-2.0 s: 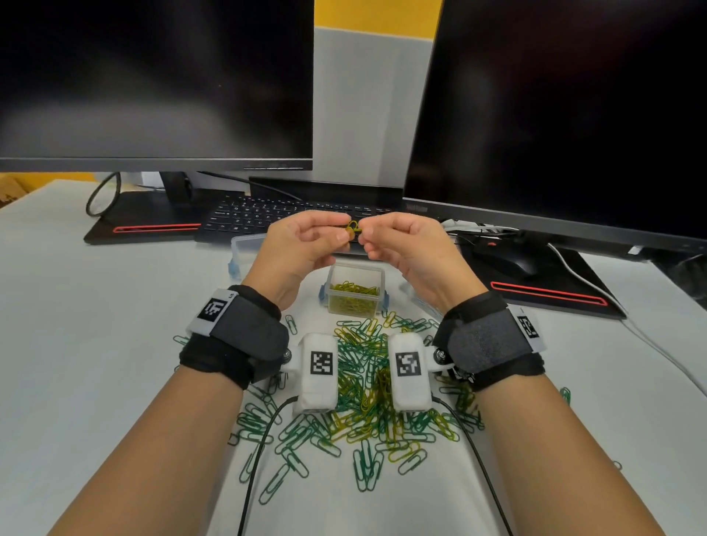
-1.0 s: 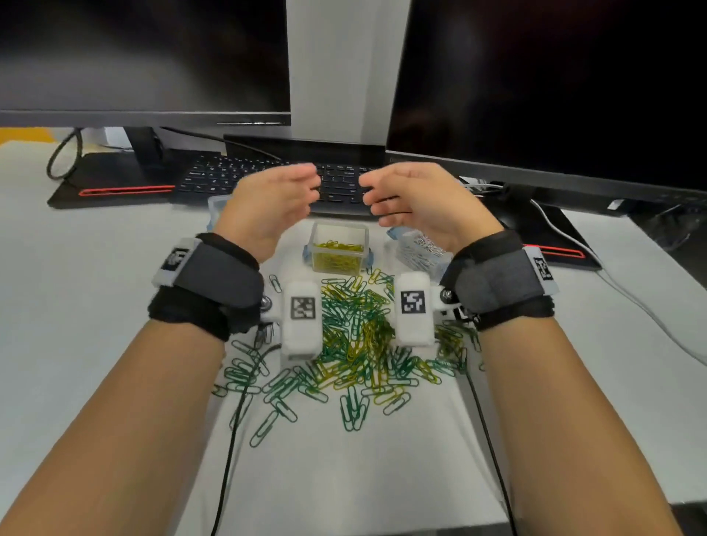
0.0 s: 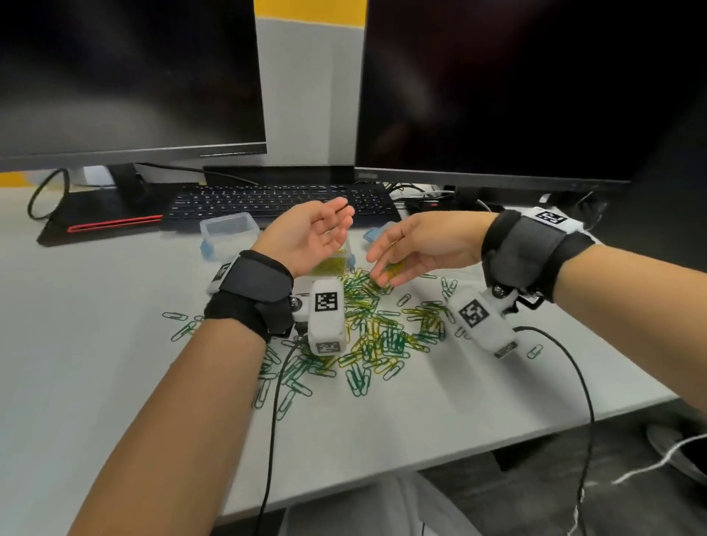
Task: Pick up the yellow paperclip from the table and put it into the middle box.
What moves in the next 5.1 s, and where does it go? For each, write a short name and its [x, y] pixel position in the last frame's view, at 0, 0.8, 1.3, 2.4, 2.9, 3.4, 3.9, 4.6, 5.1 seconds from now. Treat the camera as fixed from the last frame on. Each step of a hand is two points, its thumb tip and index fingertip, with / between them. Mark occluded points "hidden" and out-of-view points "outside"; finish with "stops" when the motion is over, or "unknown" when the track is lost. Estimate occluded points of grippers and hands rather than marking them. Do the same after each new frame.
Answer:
small bunch of yellow paperclips: [393, 269] [451, 307] hidden [485, 263] [454, 253] [423, 243] [391, 233] [318, 243] hidden
left hand: [335, 215]/[346, 201] [381, 313]/[382, 299] [415, 306]/[408, 298] [408, 298]/[404, 298] [423, 243]/[419, 233] [386, 316]/[390, 302] [345, 216]/[353, 217] [194, 136]/[243, 138] [222, 183]/[262, 183]
right hand: [391, 261]/[370, 263] [466, 308]/[445, 295] [462, 315]/[456, 310] [484, 252]/[484, 255] [463, 299]/[473, 305] [415, 319]/[409, 311] [391, 219]/[388, 223] [337, 175]/[314, 189] [320, 237]/[313, 239]

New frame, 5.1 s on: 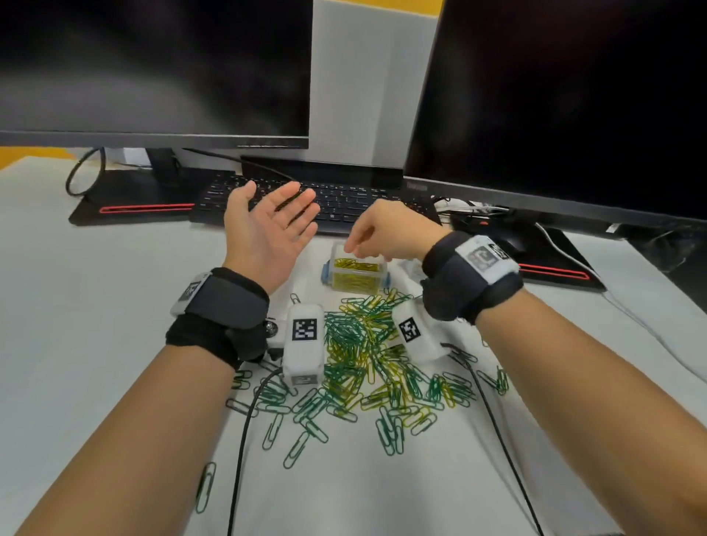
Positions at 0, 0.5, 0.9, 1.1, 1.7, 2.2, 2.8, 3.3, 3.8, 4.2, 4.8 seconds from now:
yellow paperclip: hidden hidden [357, 244] [348, 238] [357, 264] [369, 247] [369, 236] [349, 226] [350, 226] [345, 225] [359, 233]
green paperclip: hidden hidden hidden hidden hidden [362, 247] [368, 238] [354, 225] [359, 220] [359, 221] [387, 247]
left hand: [257, 183]/[300, 186] [212, 187]/[249, 181] [228, 187]/[265, 185] [232, 186]/[268, 184] [234, 184]/[267, 183] [267, 192]/[298, 198] [280, 194]/[306, 201] [343, 237]/[349, 236] [335, 230]/[342, 227] [332, 227]/[338, 225] [344, 232]/[347, 223]
right hand: [356, 251]/[347, 251] [347, 264]/[352, 264] [362, 244]/[367, 252] [352, 237]/[354, 243] [358, 263]/[357, 259] [365, 236]/[358, 238] [377, 225]/[372, 224] [363, 220]/[354, 215] [371, 215]/[363, 214] [369, 219]/[363, 216] [400, 245]/[397, 246]

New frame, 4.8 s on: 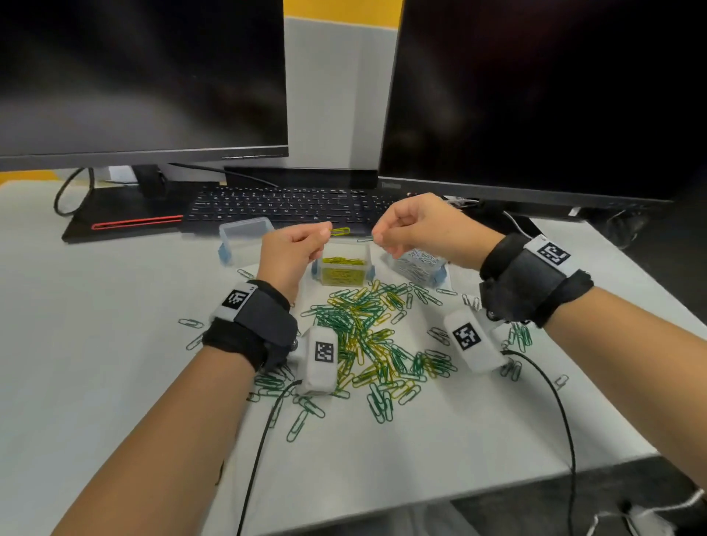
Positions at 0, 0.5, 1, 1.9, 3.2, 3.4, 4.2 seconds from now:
yellow paperclip: [340, 231] [356, 263] hidden hidden hidden hidden hidden
small bunch of yellow paperclips: hidden hidden hidden [404, 278] [405, 269] [405, 267] [365, 268]
left hand: [327, 230]/[328, 222] [351, 261]/[353, 268] [343, 302]/[347, 302] [329, 299]/[329, 290] [332, 310]/[334, 301] [331, 311]/[332, 306] [363, 271]/[366, 278]
right hand: [378, 238]/[375, 239] [395, 296]/[406, 297] [396, 316]/[397, 314] [388, 277]/[386, 278] [367, 286]/[382, 295] [390, 268]/[392, 258] [368, 278]/[369, 280]

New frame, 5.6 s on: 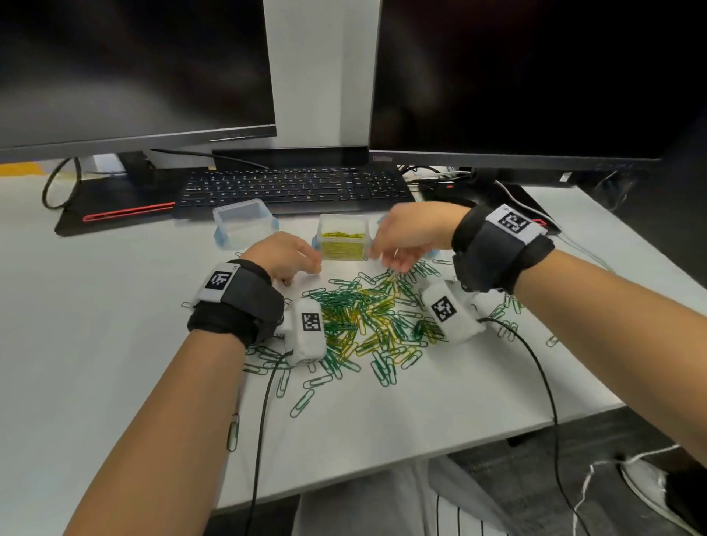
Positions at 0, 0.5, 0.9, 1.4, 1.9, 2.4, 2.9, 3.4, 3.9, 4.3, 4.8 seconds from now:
left hand: [322, 268]/[323, 262] [309, 281]/[312, 273] [316, 264]/[304, 265] [333, 245]/[333, 243] [367, 294]/[354, 290] [381, 297]/[379, 283] [377, 299]/[383, 289] [383, 279]/[375, 278] [344, 217]/[342, 213] [327, 219]/[329, 202] [375, 316]/[362, 295]
right hand: [370, 254]/[378, 257] [363, 277]/[370, 282] [394, 264]/[381, 267] [399, 291]/[407, 288] [392, 258]/[397, 256] [393, 292]/[392, 282] [395, 264]/[405, 266] [372, 200]/[378, 206] [359, 210]/[357, 216] [352, 212]/[337, 204] [397, 316]/[384, 296]

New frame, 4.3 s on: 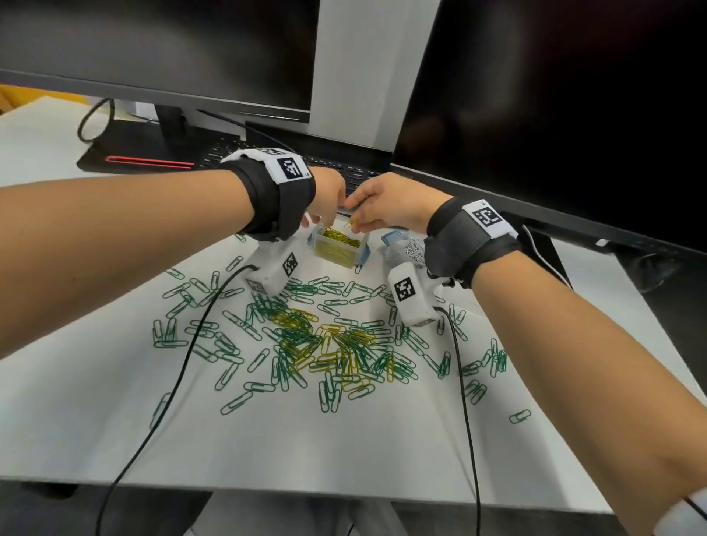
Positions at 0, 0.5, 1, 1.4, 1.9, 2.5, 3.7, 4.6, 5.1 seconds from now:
small bunch of yellow paperclips: hidden hidden hidden hidden hidden hidden hidden [387, 266] [347, 352]
left hand: [329, 222]/[338, 205] [339, 336]/[337, 309] [343, 301]/[345, 303] [331, 298]/[344, 285] [333, 346]/[337, 323] [349, 329]/[343, 319] [374, 311]/[363, 312] [386, 283]/[400, 276] [349, 371]/[355, 359]
right hand: [355, 222]/[344, 209] [362, 343]/[357, 317] [383, 306]/[369, 302] [393, 289]/[383, 281] [373, 326]/[374, 325] [371, 333]/[377, 326] [401, 346]/[404, 350] [410, 312]/[417, 321] [400, 321]/[412, 335]

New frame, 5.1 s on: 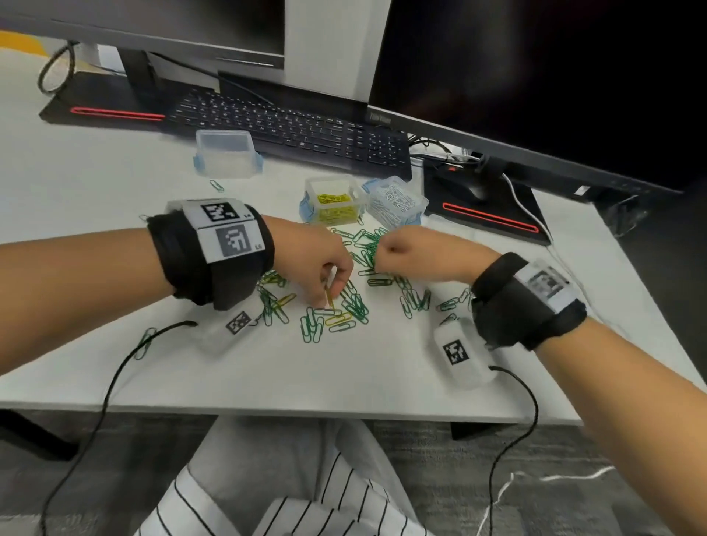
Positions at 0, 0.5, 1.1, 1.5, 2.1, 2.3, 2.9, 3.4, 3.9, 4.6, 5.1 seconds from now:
small bunch of yellow paperclips: [329, 294] [335, 289] [342, 283] [338, 262] [329, 154] [333, 198] hidden hidden hidden hidden hidden
small bunch of yellow paperclips: hidden hidden [392, 223] [391, 162] [331, 197] hidden hidden hidden hidden hidden hidden
left hand: [330, 307]/[336, 296] [362, 244]/[373, 243] [345, 323]/[347, 300] [347, 294]/[344, 287] [332, 134]/[340, 133] [340, 133]/[354, 140] [279, 263]/[279, 244] [271, 219]/[277, 217] [270, 203]/[284, 208] [262, 257]/[255, 250] [284, 161]/[293, 170]
right hand: [379, 261]/[392, 274] [404, 257]/[402, 251] [393, 223]/[385, 214] [403, 126]/[384, 133] [392, 123]/[360, 122] [389, 125]/[367, 125] [329, 261]/[326, 251] [362, 225]/[345, 231] [343, 269]/[341, 270] [285, 252]/[308, 244] [333, 162]/[333, 169]

